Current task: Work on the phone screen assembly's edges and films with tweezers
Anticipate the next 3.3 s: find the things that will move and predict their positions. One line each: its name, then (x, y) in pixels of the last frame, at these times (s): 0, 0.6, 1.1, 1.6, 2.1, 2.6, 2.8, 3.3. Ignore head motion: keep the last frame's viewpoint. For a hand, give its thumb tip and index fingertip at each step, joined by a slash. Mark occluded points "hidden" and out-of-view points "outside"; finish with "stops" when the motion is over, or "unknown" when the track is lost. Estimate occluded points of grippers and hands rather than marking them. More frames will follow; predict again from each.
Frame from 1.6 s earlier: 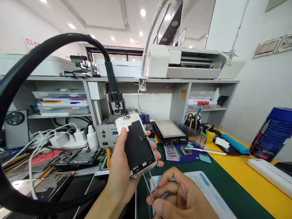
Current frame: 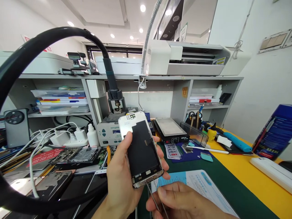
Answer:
phone screen assembly: (141, 148) (141, 149) (137, 149) (138, 150) (133, 146) (137, 149) stops
metal tweezers: (158, 204) (162, 204) (163, 199) (164, 201) (166, 201) stops
left hand: (133, 135)/(158, 138) (134, 134)/(159, 138) (132, 137)/(154, 136) (134, 137)/(155, 138) (128, 135)/(151, 134) (130, 136)/(156, 139) stops
right hand: (160, 185)/(148, 209) (159, 185)/(151, 210) (161, 186)/(156, 203) (160, 186)/(160, 203) (162, 187)/(159, 209) (161, 185)/(158, 210) (162, 184)/(159, 207) (162, 185)/(158, 207)

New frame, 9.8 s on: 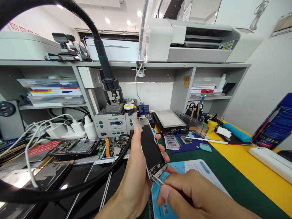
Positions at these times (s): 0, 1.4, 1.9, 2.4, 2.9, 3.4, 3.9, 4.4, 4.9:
phone screen assembly: (150, 148) (149, 145) (148, 146) (147, 146) (148, 146) (147, 146) (146, 146) (145, 142) (145, 139)
metal tweezers: (176, 193) (176, 196) (175, 196) (175, 196) (175, 197) (174, 196) (173, 196) (173, 197) (199, 191)
left hand: (140, 130)/(161, 138) (137, 131)/(159, 138) (137, 130)/(157, 137) (137, 130)/(157, 136) (138, 130)/(159, 137) (137, 129)/(155, 136) (136, 131)/(155, 136) (132, 126)/(162, 127) (134, 121)/(165, 128)
right hand: (164, 193)/(160, 210) (160, 189)/(159, 207) (161, 187)/(162, 202) (160, 186)/(164, 205) (159, 187)/(167, 204) (160, 188)/(167, 205) (161, 185)/(166, 203) (161, 187)/(168, 206) (184, 165)/(170, 148)

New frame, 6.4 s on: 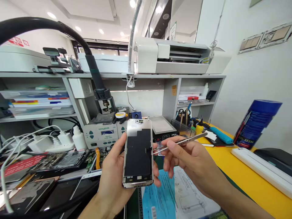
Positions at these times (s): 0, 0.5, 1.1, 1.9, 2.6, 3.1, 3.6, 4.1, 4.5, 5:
phone screen assembly: (139, 153) (138, 154) (137, 152) (149, 155) (151, 159) (153, 161) (152, 159) (152, 161) (149, 158) (143, 156)
metal tweezers: (180, 143) (178, 149) (195, 149) (165, 172) (167, 171) (170, 174) (178, 186) (183, 207) (182, 203) (186, 172)
left hand: (129, 137)/(158, 145) (131, 138)/(157, 144) (128, 136)/(156, 144) (138, 145)/(160, 148) (142, 148)/(163, 156) (144, 149)/(163, 160) (137, 152)/(162, 150) (133, 152)/(162, 152) (134, 145)/(162, 150) (132, 140)/(159, 145)
right hand: (168, 141)/(159, 149) (165, 150)/(159, 156) (172, 148)/(170, 151) (151, 177)/(152, 178) (154, 176)/(155, 181) (154, 179)/(155, 188) (157, 190)/(152, 191) (154, 203)/(151, 203) (155, 198)/(149, 198) (162, 177)/(159, 177)

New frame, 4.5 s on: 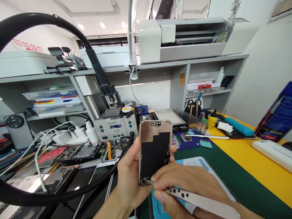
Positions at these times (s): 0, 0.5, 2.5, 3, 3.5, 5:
phone screen assembly: (155, 151) (149, 148) (138, 142) (138, 143) (138, 142) (145, 143)
metal tweezers: (192, 198) (196, 167) (183, 184) (185, 185) hidden hidden
left hand: (139, 137)/(169, 142) (137, 133)/(166, 137) (129, 131)/(152, 127) (128, 130)/(151, 128) (128, 130)/(149, 126) (144, 134)/(157, 133)
right hand: (162, 190)/(155, 190) (168, 170)/(166, 170) (177, 176)/(168, 179) (181, 176)/(168, 180) unknown

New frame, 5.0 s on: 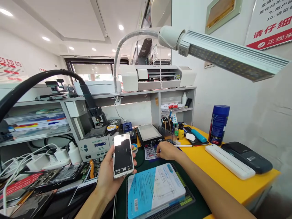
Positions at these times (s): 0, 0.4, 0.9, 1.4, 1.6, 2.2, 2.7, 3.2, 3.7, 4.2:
phone screen assembly: (123, 155) (109, 150) (89, 147) (81, 148) (75, 148) (98, 150) (125, 161) (121, 158) (119, 157) (130, 164)
black soldering iron: (128, 127) (128, 127) (128, 127) (130, 128) (130, 126) (149, 115) (161, 135) (153, 137) (155, 156) (156, 155)
left hand: (121, 148)/(132, 146) (112, 146)/(118, 140) (93, 144)/(98, 138) (85, 143)/(91, 137) (78, 142)/(86, 136) (98, 144)/(106, 139) (121, 150)/(135, 152) (117, 149)/(130, 148) (116, 149)/(129, 146) (127, 151)/(142, 155)
right hand: (157, 155)/(157, 151) (155, 152)/(155, 148) (121, 150)/(120, 149) (118, 133)/(120, 131) (123, 126)/(125, 124) (151, 112)/(150, 112) (158, 123)/(155, 127) (154, 134)/(153, 134) (153, 139)/(148, 148) (148, 149)/(145, 155)

